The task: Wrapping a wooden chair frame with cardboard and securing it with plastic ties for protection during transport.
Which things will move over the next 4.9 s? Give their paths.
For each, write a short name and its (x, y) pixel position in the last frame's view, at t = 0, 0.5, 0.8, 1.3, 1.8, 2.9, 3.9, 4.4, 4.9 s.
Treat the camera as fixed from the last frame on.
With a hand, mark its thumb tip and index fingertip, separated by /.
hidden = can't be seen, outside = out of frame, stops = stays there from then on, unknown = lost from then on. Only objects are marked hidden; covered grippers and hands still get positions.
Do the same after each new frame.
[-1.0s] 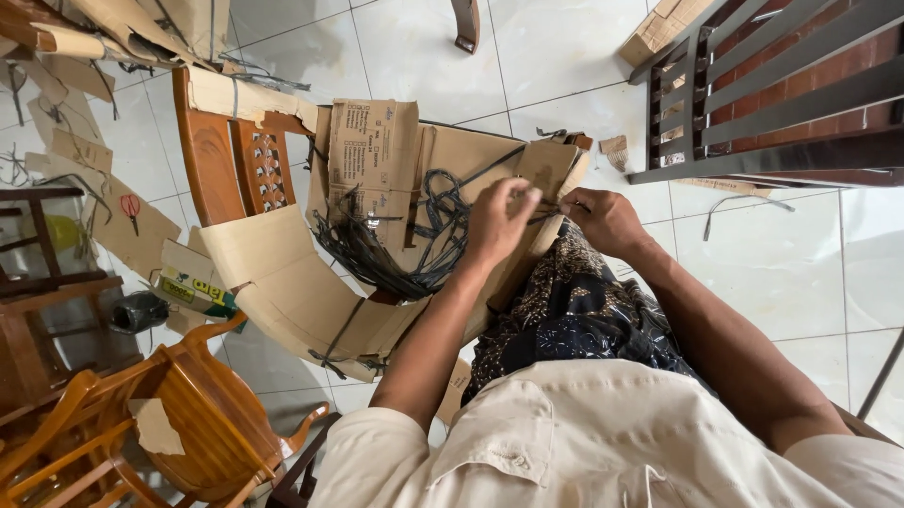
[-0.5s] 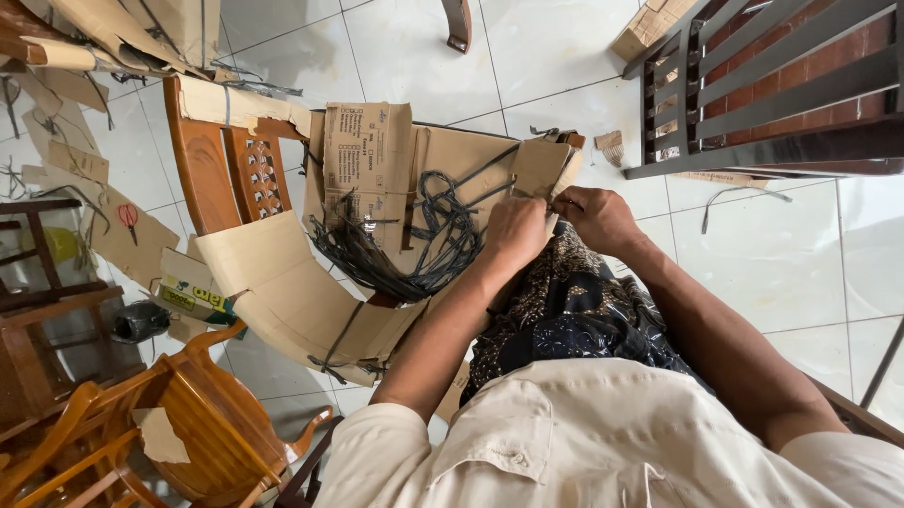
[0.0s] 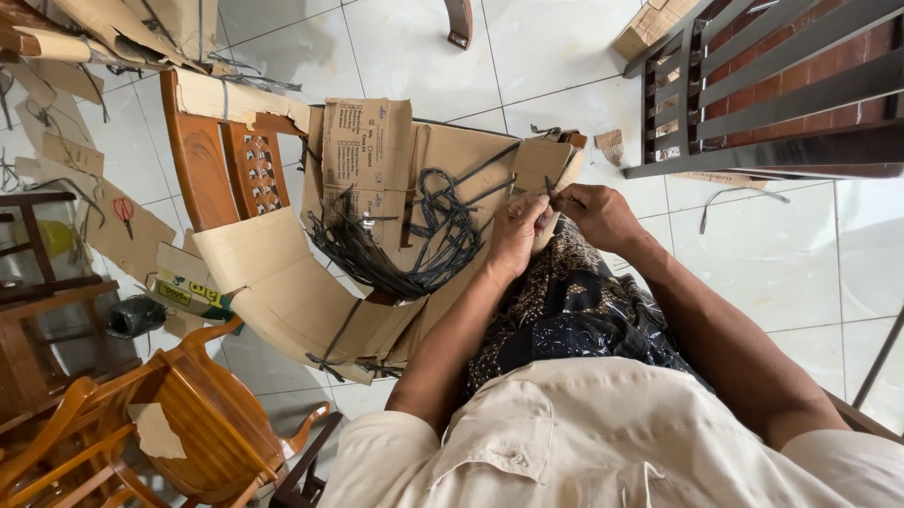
dark plastic tie strip: (549, 199) (551, 201) (549, 199) (555, 202) (573, 203) (563, 191) (552, 191) (561, 191) (558, 196)
left hand: (548, 195)/(551, 213) (542, 209)/(549, 194) (532, 208)/(532, 208) (520, 202)/(516, 207) (571, 194)/(568, 201) (567, 189)/(564, 198) (555, 204)/(543, 176) (549, 207)/(554, 171) (558, 215)/(557, 191)
right hand: (554, 202)/(552, 205) (560, 201)/(554, 202) (566, 203)/(563, 203) (593, 215)/(583, 222) (590, 204)/(584, 214) (573, 198)/(569, 199) (562, 199)/(560, 196) (567, 195)/(568, 201) (561, 201)/(561, 206)

